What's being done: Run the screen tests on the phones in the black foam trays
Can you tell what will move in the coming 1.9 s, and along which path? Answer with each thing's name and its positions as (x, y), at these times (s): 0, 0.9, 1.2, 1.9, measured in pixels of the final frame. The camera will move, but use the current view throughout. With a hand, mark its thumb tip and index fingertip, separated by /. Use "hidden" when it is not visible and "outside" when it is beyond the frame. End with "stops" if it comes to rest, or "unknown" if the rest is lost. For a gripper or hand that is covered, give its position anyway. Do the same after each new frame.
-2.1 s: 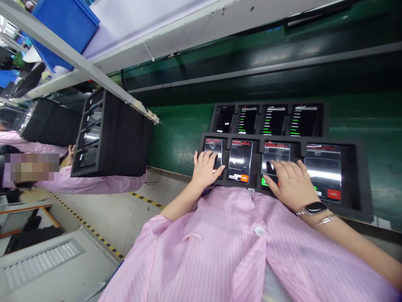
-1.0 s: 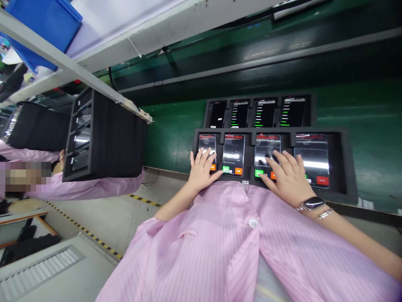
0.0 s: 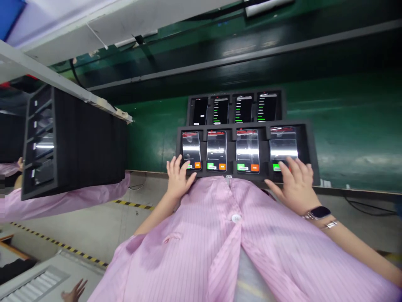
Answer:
left hand: (195, 173)/(189, 162) (202, 173)/(197, 160) (216, 170)/(212, 154) (192, 167)/(184, 155)
right hand: (265, 178)/(274, 161) (260, 177)/(267, 160) (242, 171)/(247, 154) (249, 172)/(256, 153)

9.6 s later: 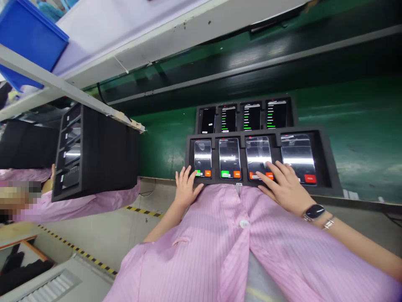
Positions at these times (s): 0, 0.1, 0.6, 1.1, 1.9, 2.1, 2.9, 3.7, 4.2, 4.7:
left hand: (201, 183)/(197, 172) (200, 184)/(197, 173) (202, 182)/(188, 166) (199, 175)/(188, 162) (199, 174)/(190, 163) (199, 174)/(190, 163) stops
right hand: (260, 184)/(255, 174) (260, 185)/(254, 175) (289, 189)/(303, 173) (285, 185)/(297, 173) (270, 185)/(270, 168) (270, 185)/(267, 170) (327, 169)/(309, 170) outside outside outside/(386, 219)

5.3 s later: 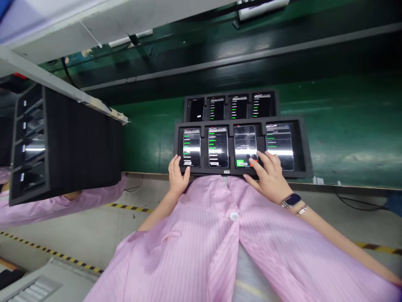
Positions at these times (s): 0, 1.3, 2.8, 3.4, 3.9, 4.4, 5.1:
left hand: (188, 167)/(180, 157) (214, 168)/(212, 155) (192, 161)/(183, 149) (191, 161)/(184, 151) (191, 157)/(180, 144) (202, 117)/(197, 109) (208, 115)/(205, 99)
right hand: (247, 173)/(248, 160) (248, 171)/(250, 157) (244, 163)/(250, 148) (269, 167)/(294, 148) (278, 161)/(286, 149) (269, 109)/(275, 100) (299, 107)/(301, 88)

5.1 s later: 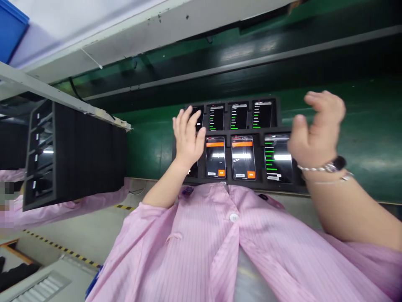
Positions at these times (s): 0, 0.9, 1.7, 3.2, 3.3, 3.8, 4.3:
left hand: (202, 129)/(199, 113) (200, 177)/(197, 165) (215, 163)/(210, 152) (189, 166)/(181, 155) (189, 166)/(180, 155) (188, 166)/(178, 155) (180, 173)/(166, 161)
right hand: (292, 122)/(294, 102) (268, 183)/(272, 169) (245, 164)/(249, 152) (250, 174)/(261, 154) (264, 175)/(280, 157) (269, 177)/(280, 161) (299, 177)/(322, 169)

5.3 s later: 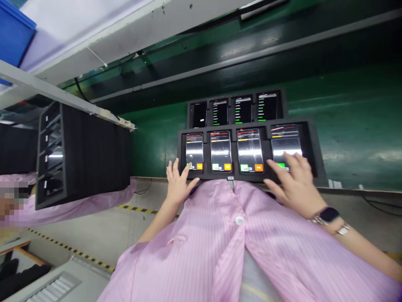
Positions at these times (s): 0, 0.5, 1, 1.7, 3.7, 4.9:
black foam tray of phones: (245, 153) (245, 153) (245, 153) (245, 153) (253, 142) (267, 134)
black smartphone: (220, 151) (220, 151) (220, 151) (220, 151) (220, 139) (224, 138)
black smartphone: (249, 150) (249, 150) (249, 150) (249, 150) (255, 139) (274, 131)
left hand: (198, 178)/(191, 164) (215, 176)/(215, 164) (215, 171)/(211, 158) (216, 171)/(207, 151) (166, 146)/(168, 147) (179, 165)/(179, 151)
right hand: (265, 179)/(267, 161) (275, 182)/(284, 162) (253, 177)/(254, 160) (254, 173)/(261, 154) unknown

